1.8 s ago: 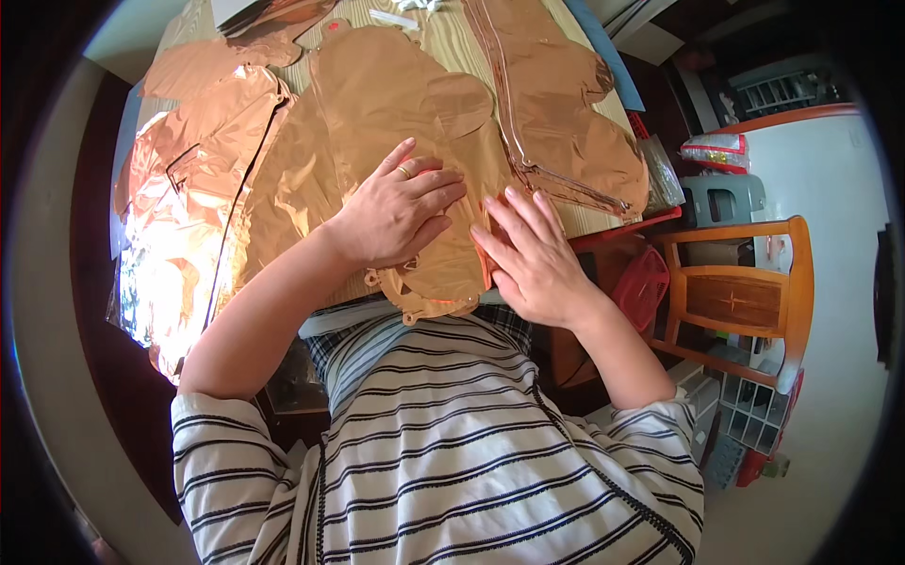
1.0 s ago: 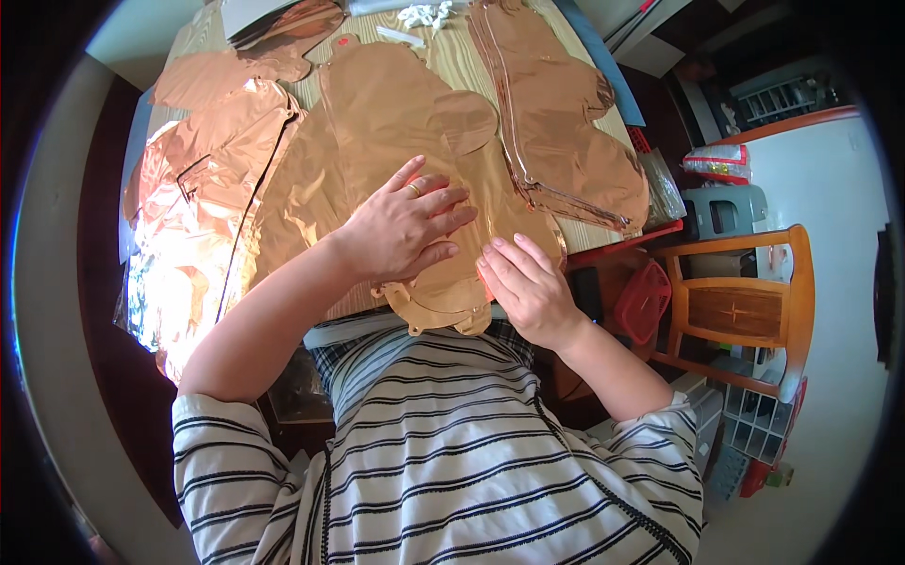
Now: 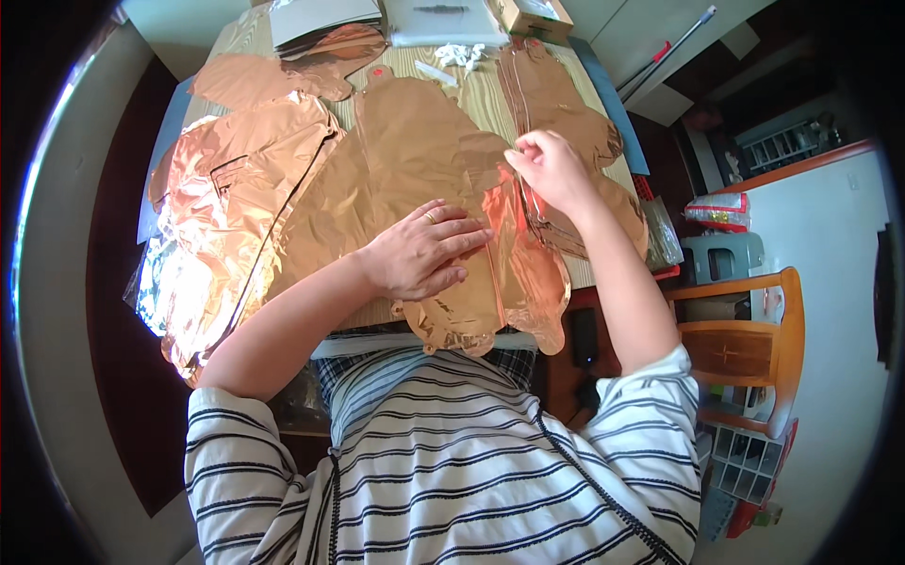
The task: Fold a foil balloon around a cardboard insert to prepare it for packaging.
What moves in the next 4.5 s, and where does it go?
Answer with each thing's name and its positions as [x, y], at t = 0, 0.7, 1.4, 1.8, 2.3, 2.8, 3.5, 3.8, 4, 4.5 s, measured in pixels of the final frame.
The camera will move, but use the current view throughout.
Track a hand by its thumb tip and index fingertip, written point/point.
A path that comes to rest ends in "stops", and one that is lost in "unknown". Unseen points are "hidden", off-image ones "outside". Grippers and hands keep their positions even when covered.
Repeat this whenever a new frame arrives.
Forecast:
rose gold foil balloon set: [424, 209] [427, 204] [427, 207] [427, 208] [411, 219] [402, 214] [415, 211] stops
left hand: [463, 275]/[488, 231] [429, 243]/[429, 191] [431, 242]/[429, 191] [415, 229]/[413, 188] [347, 277]/[335, 229] [349, 280]/[336, 234] [430, 236]/[427, 176] [426, 237]/[423, 178] [425, 236]/[427, 178] [431, 241]/[433, 184]
right hand: [509, 155]/[522, 145] [482, 142]/[484, 127] [463, 171]/[455, 146] [464, 174]/[452, 145] [459, 178]/[445, 144] [459, 169]/[446, 138] [451, 172]/[441, 138] [455, 185]/[441, 135] [458, 189]/[442, 136] [455, 184]/[448, 132]

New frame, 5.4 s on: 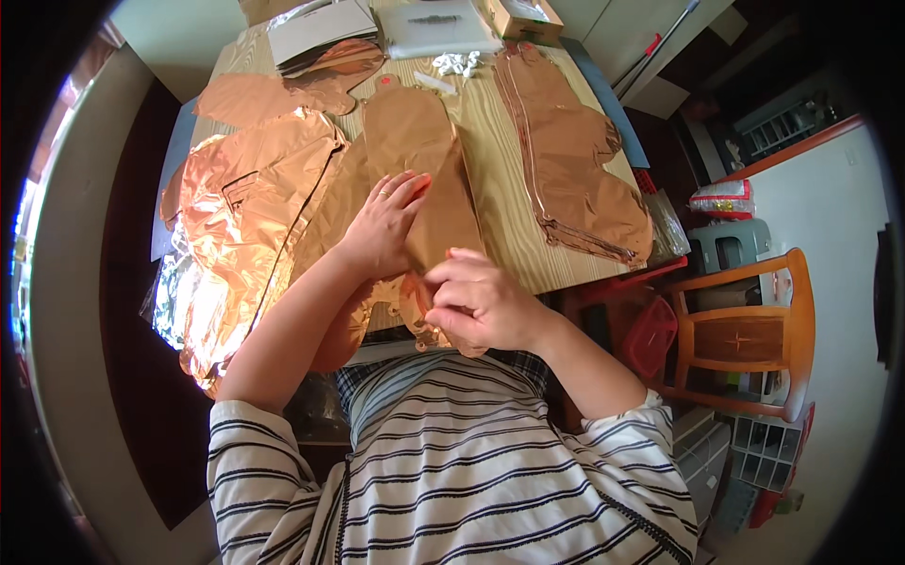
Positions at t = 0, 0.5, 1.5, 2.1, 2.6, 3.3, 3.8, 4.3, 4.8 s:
left hand: [429, 241]/[431, 191] [430, 242]/[431, 191] [451, 165]/[458, 151] [399, 165]/[402, 140] [376, 290]/[367, 236] [382, 256]/[371, 210] [380, 249]/[366, 209] [446, 161]/[448, 138] [453, 176]/[445, 134]
right hand: [439, 312]/[447, 305] [453, 210]/[463, 169] [446, 230]/[463, 179] [464, 231]/[464, 188] [461, 233]/[461, 187] [457, 236]/[453, 187] [449, 235]/[450, 183] [448, 240]/[451, 181] [461, 284]/[460, 222]

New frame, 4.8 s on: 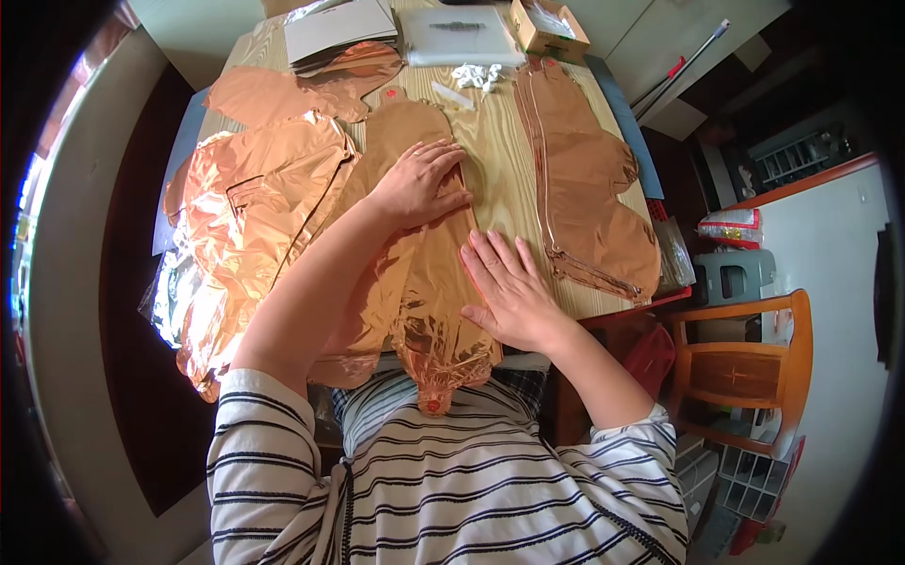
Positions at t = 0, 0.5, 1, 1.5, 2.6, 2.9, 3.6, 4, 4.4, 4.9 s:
rose gold foil balloon set: [421, 246] [420, 249] [408, 245] [402, 259] [433, 246] [434, 249] [436, 248] [440, 244] [434, 238] [435, 219]
left hand: [465, 196]/[461, 151] [467, 203]/[463, 154] [339, 263]/[335, 253] [328, 358]/[327, 347] [391, 269]/[392, 230] [383, 220]/[385, 193] [390, 209]/[390, 181] [397, 206]/[394, 173] [443, 272]/[422, 209] [452, 272]/[429, 209]
right hand: [463, 309]/[468, 246] [456, 270]/[469, 212] [457, 278]/[468, 218] [461, 270]/[463, 220] [408, 321]/[402, 292] [410, 343]/[400, 305] [418, 384]/[407, 339] [428, 306]/[421, 268] [455, 176]/[450, 173] [353, 47]/[360, 24]

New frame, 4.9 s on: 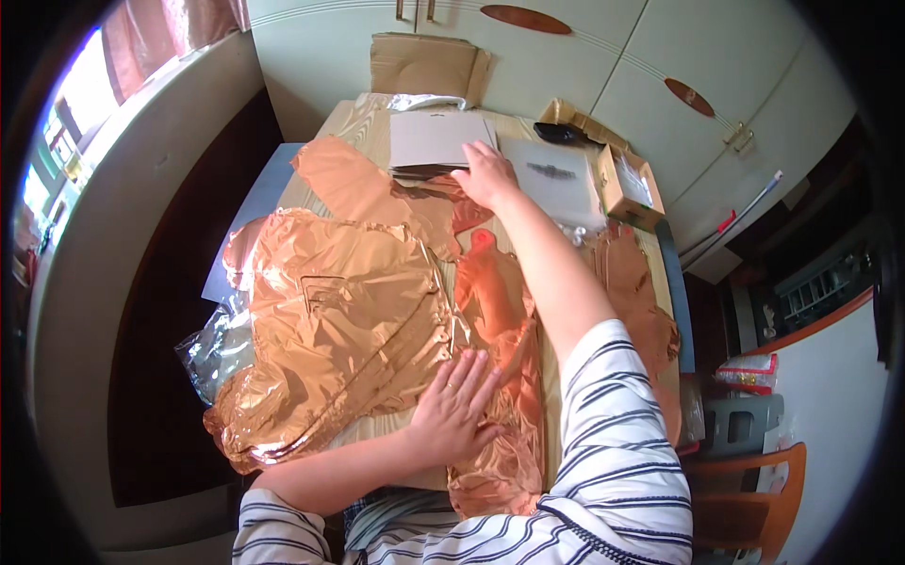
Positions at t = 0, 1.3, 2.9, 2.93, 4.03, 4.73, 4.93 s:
rose gold foil balloon set: [498, 379] [504, 431] [514, 415] [514, 417] [502, 440] [527, 487] [498, 467]
cardboard insert printed FALL: [440, 138] [526, 340] [505, 442] [504, 444] [513, 463] [539, 480] [498, 436]
left hand: [501, 429]/[494, 367] [492, 459]/[499, 420] [455, 471]/[450, 467] [456, 472]/[449, 468] [466, 506]/[489, 496] [441, 465]/[485, 463] [422, 468]/[461, 455]
right hand: [454, 167]/[465, 144] [556, 363]/[548, 357] [539, 468]/[572, 450] [539, 473]/[572, 459] [534, 501]/[526, 488] [549, 513]/[541, 508] [524, 511]/[515, 505]

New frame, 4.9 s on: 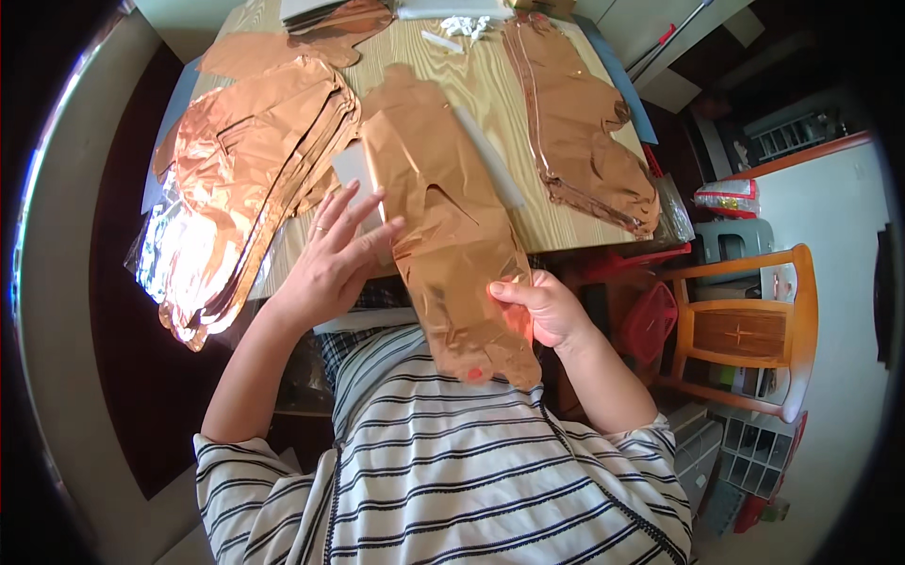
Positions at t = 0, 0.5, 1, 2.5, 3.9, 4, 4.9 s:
rose gold foil balloon set: [445, 226] [447, 206] [429, 191] [449, 202] [444, 213] [444, 213] [447, 222]
cardboard insert printed FALL: [428, 181] [424, 190] [408, 184] [452, 186] stops
left hand: [363, 254]/[394, 216] [399, 259]/[393, 203] [399, 258]/[401, 203] [396, 286]/[387, 255] [416, 275]/[428, 282] [419, 276]/[432, 283] [418, 270]/[424, 286]
right hand: [496, 281]/[485, 279] [511, 260]/[539, 272] [480, 210]/[469, 189] [497, 275]/[489, 270] [512, 258]/[502, 267] [511, 257]/[501, 264] [524, 221]/[525, 198]

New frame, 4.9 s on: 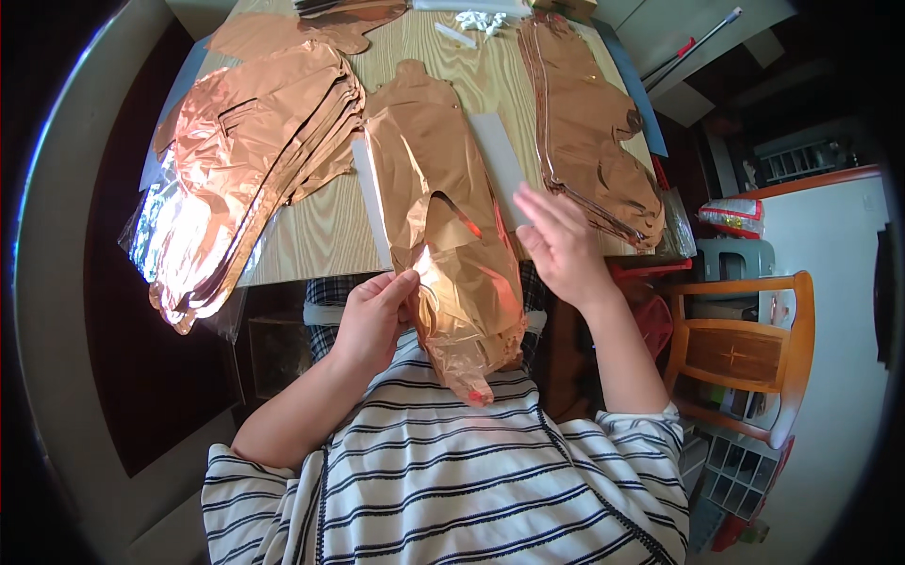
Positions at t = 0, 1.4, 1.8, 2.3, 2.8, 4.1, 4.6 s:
rose gold foil balloon set: [444, 223] [447, 211] [457, 211] [448, 212] [451, 204] [452, 190] [447, 187]
cardboard insert printed FALL: [444, 189] [444, 189] [444, 189] [444, 189] [444, 189] [462, 198] [459, 206]
left hand: [411, 270]/[415, 287] [421, 283]/[431, 286] [413, 274]/[421, 283] [410, 291]/[422, 296] [413, 279]/[424, 285] [409, 287]/[426, 251] [403, 283]/[418, 259]
right hand: [523, 228]/[526, 204] [480, 268]/[495, 223] [471, 268]/[492, 211] [455, 283]/[456, 224] [453, 275]/[445, 229] [487, 271]/[483, 240] [496, 272]/[483, 245]

